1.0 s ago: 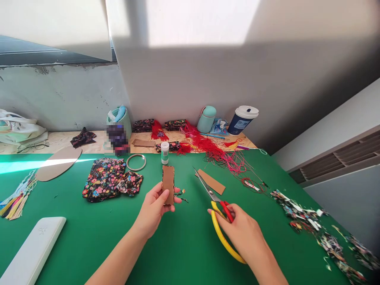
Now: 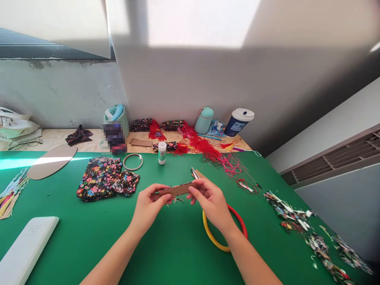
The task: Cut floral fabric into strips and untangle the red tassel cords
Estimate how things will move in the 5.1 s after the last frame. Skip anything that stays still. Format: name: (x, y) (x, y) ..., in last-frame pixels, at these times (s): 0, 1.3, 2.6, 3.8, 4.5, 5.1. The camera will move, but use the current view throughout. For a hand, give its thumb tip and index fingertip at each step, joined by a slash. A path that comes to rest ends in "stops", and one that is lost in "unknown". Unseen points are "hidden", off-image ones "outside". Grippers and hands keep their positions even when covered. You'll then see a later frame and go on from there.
left hand: (174, 195)/(170, 189) (164, 187)/(164, 186) (161, 185)/(165, 185) (162, 185)/(165, 181) (162, 184)/(165, 180) (153, 180)/(153, 175)

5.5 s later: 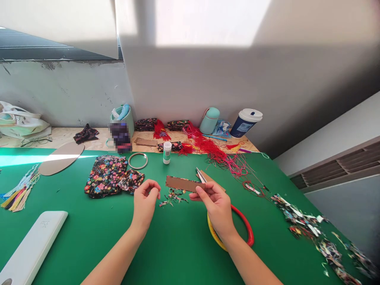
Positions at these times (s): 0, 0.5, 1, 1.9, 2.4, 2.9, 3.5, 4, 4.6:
cardboard strip covered with floral fabric: (183, 184) (181, 187) (180, 188) (179, 193) (176, 197) (177, 192) (178, 196) (182, 187) (181, 194)
left hand: (158, 188)/(160, 190) (163, 184)/(162, 186) (168, 184)/(164, 188) (162, 185)/(164, 184) (161, 182)/(162, 186) (158, 183)/(161, 186) (159, 182)/(161, 186) (168, 187)/(161, 181) (165, 182)/(166, 183)
right hand: (196, 186)/(199, 189) (195, 187)/(198, 189) (193, 190)/(196, 192) (190, 198)/(193, 200) (185, 208)/(187, 210) (188, 199)/(191, 202) (188, 204)/(190, 206) (193, 193)/(196, 196) (196, 188)/(195, 185)

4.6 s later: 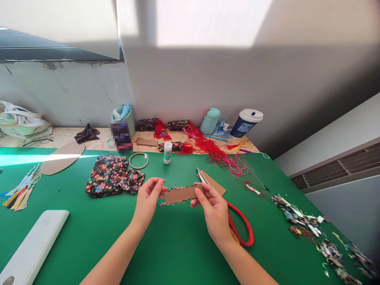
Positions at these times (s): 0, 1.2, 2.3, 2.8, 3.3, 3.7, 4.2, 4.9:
cardboard strip covered with floral fabric: (182, 194) (189, 188) (180, 190) (181, 190) (180, 191) (181, 191) (180, 191) (176, 196)
left hand: (166, 182)/(167, 183) (171, 184)/(175, 189) (163, 185)/(168, 185) (165, 183)/(165, 186) (163, 184)/(165, 186) (163, 188)/(165, 187) (163, 187)/(166, 189) (177, 199)/(171, 187)
right hand: (196, 188)/(196, 185) (204, 181)/(202, 178) (194, 190)/(198, 192) (194, 191)/(198, 193) (194, 193)/(198, 195) (194, 191)/(198, 194) (194, 191)/(198, 194) (184, 194)/(185, 199)

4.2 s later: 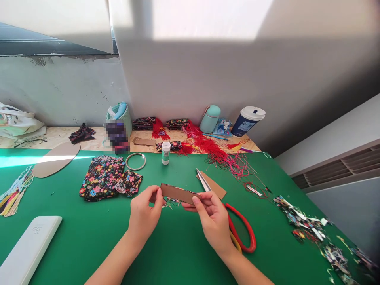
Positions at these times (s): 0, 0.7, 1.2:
cardboard strip covered with floral fabric: (179, 195) (174, 201) (158, 189)
left hand: (160, 191)/(164, 193) (175, 205)/(168, 192) (165, 192)/(159, 179)
right hand: (193, 196)/(197, 198) (183, 199)/(184, 203) (221, 226)/(228, 218)

